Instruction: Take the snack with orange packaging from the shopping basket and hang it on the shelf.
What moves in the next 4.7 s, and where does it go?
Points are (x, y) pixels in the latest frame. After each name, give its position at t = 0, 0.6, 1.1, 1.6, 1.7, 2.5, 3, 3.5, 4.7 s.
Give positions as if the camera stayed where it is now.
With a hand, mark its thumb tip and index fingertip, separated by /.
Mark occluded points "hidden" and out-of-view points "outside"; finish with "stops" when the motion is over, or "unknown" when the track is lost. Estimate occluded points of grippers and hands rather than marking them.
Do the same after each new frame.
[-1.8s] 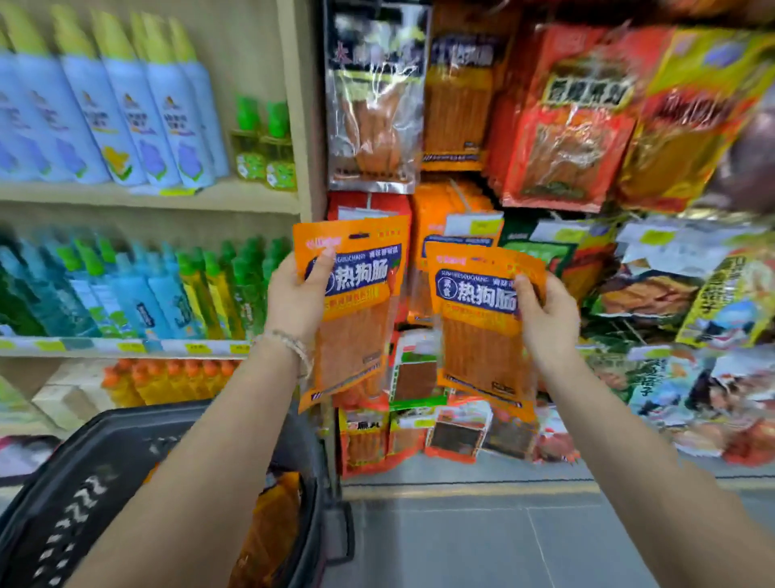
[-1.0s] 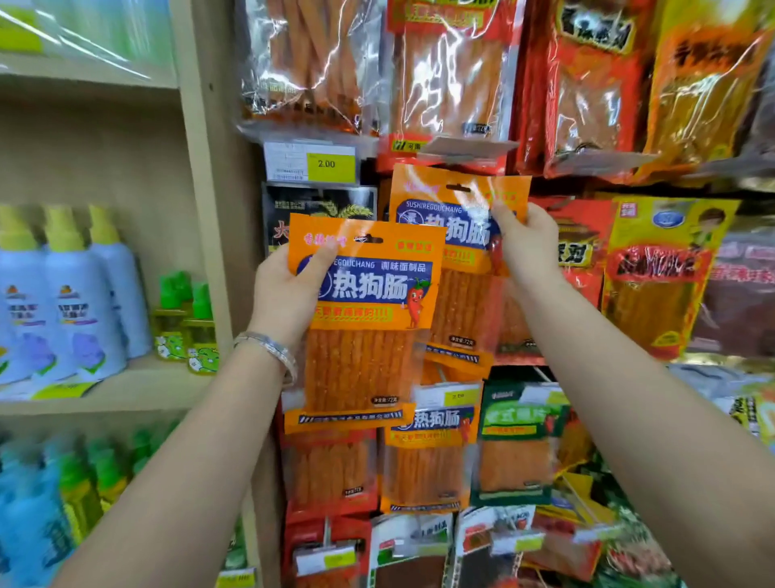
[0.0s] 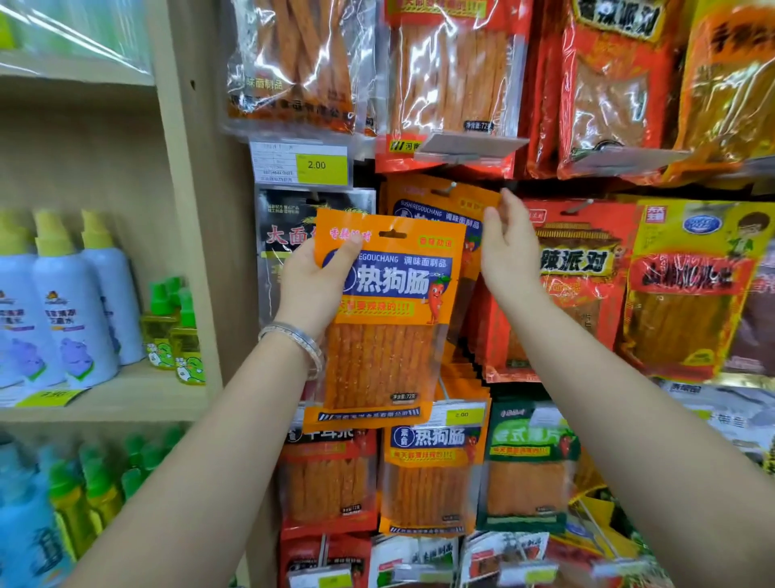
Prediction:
orange snack packet: (383, 318) (454, 306) (454, 285) (442, 267) (438, 266) (428, 261) stops
left hand: (359, 233)/(351, 253) (417, 212)/(394, 147) (425, 217)/(413, 143) (443, 327)/(424, 265) (443, 321)/(421, 261) (405, 406)/(415, 387) outside outside outside
right hand: (486, 210)/(500, 191) (499, 200)/(492, 212) (497, 188)/(499, 208) (464, 272)/(460, 243) (462, 264)/(457, 238) (465, 373)/(468, 349) outside outside outside

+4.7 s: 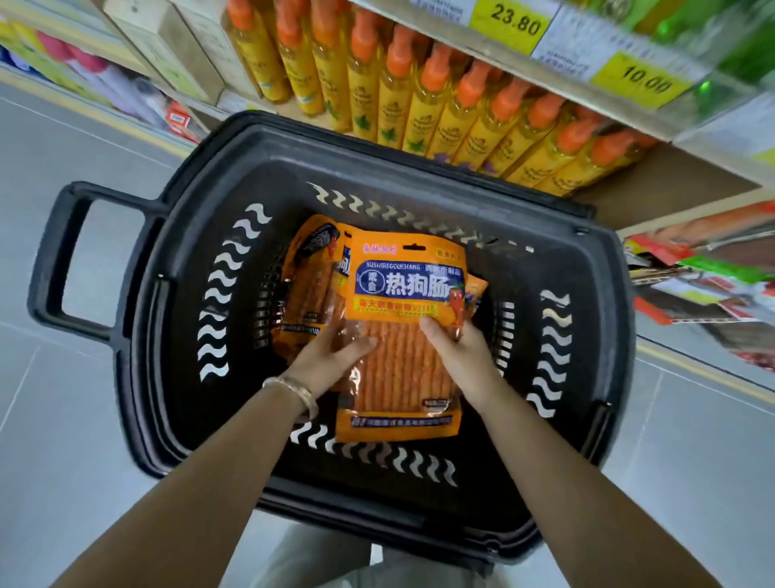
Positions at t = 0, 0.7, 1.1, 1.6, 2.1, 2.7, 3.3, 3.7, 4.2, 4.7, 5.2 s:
orange snack packet: (402, 333) (339, 319) (337, 306) (577, 338) hidden hidden hidden hidden hidden hidden hidden
orange snack packet: hidden (429, 330) (443, 351) outside hidden hidden hidden hidden hidden hidden hidden
left hand: (381, 334)/(368, 325) (331, 314)/(330, 315) (327, 302)/(326, 322) (551, 279)/(507, 326) unknown
right hand: (419, 318)/(416, 309) (412, 341)/(451, 288) (440, 335)/(449, 331) outside unknown

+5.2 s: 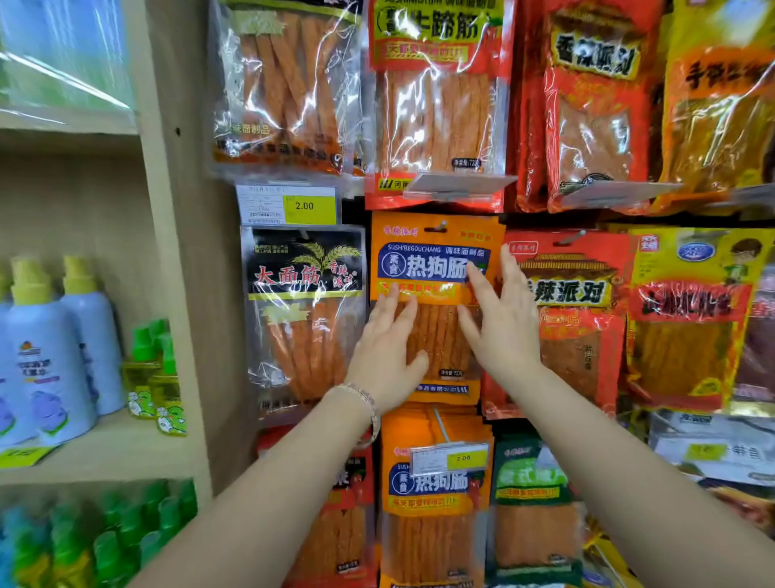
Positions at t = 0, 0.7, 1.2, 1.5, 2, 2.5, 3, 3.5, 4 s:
orange snack packet: (434, 308) (420, 284) (424, 359) stops
left hand: (426, 346)/(415, 288) (437, 365)/(413, 319) (373, 552)/(379, 522) outside outside outside outside outside outside
right hand: (464, 306)/(474, 266) (466, 322)/(444, 288) (453, 494)/(448, 471) outside outside outside outside outside outside

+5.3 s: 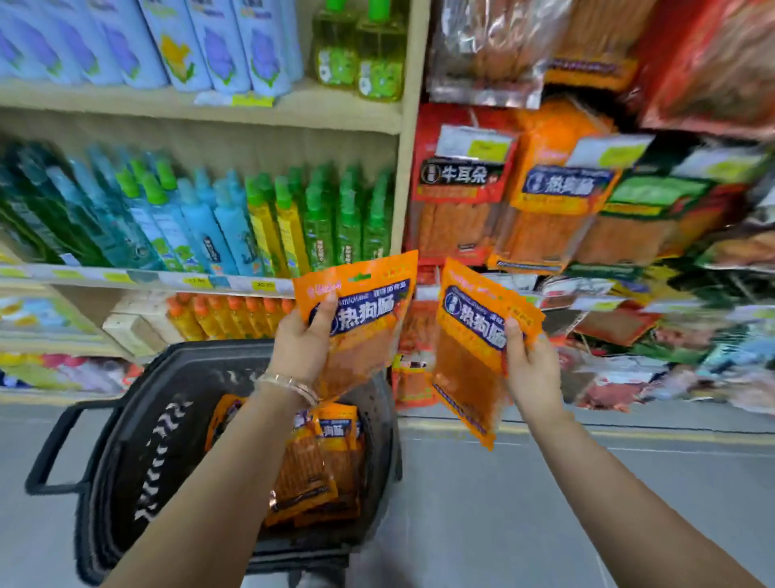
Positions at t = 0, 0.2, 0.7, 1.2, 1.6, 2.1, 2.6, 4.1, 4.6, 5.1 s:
orange snack packet: (357, 325) (447, 306) (600, 134) (622, 16) (611, 10) (615, 12) (680, 8) outside outside outside
orange snack packet: (478, 349) (591, 325) (763, 124) outside outside outside outside hidden hidden hidden
left hand: (331, 291)/(333, 319) (423, 238)/(430, 257) outside/(598, 19) outside outside outside outside (634, 60)/outside (619, 59)/outside (633, 78)/(644, 45)
right hand: (510, 320)/(497, 322) (625, 275)/(609, 284) outside outside outside outside outside outside outside (692, 42)/(692, 10)

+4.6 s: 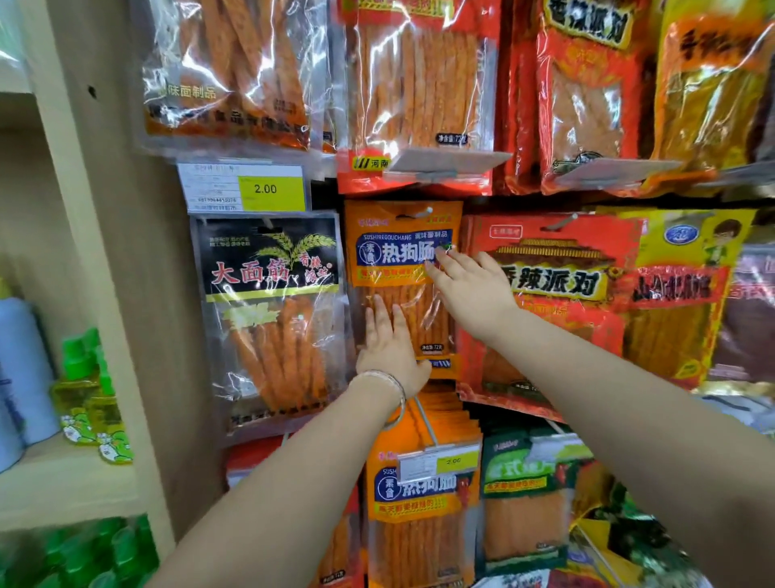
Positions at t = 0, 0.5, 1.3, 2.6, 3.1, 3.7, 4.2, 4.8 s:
left hand: (424, 358)/(391, 300) (414, 411)/(417, 375) unknown
right hand: (443, 285)/(426, 250) (456, 375)/(444, 346) outside outside outside outside outside outside

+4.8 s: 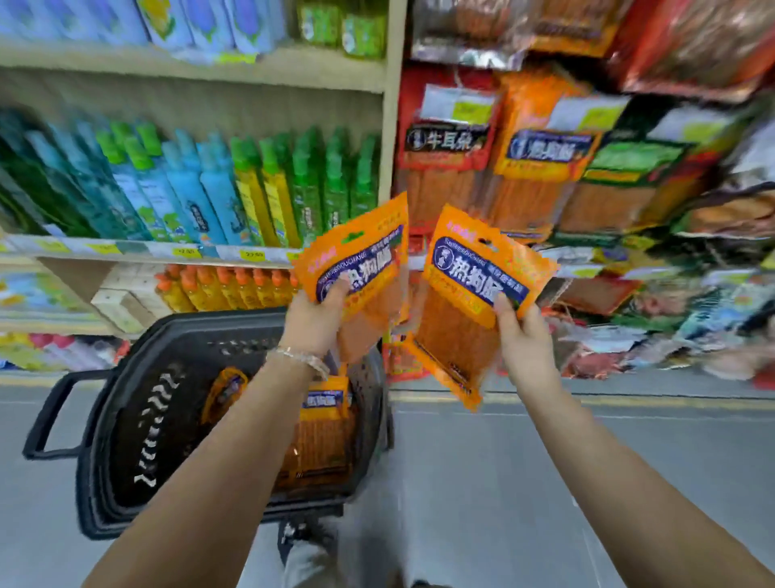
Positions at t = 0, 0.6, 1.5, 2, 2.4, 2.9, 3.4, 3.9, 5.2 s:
orange snack packet: (361, 281) (539, 104) outside outside outside outside outside outside outside
orange snack packet: (472, 303) (711, 116) outside outside outside hidden hidden hidden hidden
left hand: (341, 272)/(335, 284) outside/(533, 8) outside outside outside outside outside (615, 14)/outside (463, 208)/(473, 198)
right hand: (496, 297)/(487, 289) outside/(771, 37) outside outside outside outside outside outside (563, 185)/(570, 162)

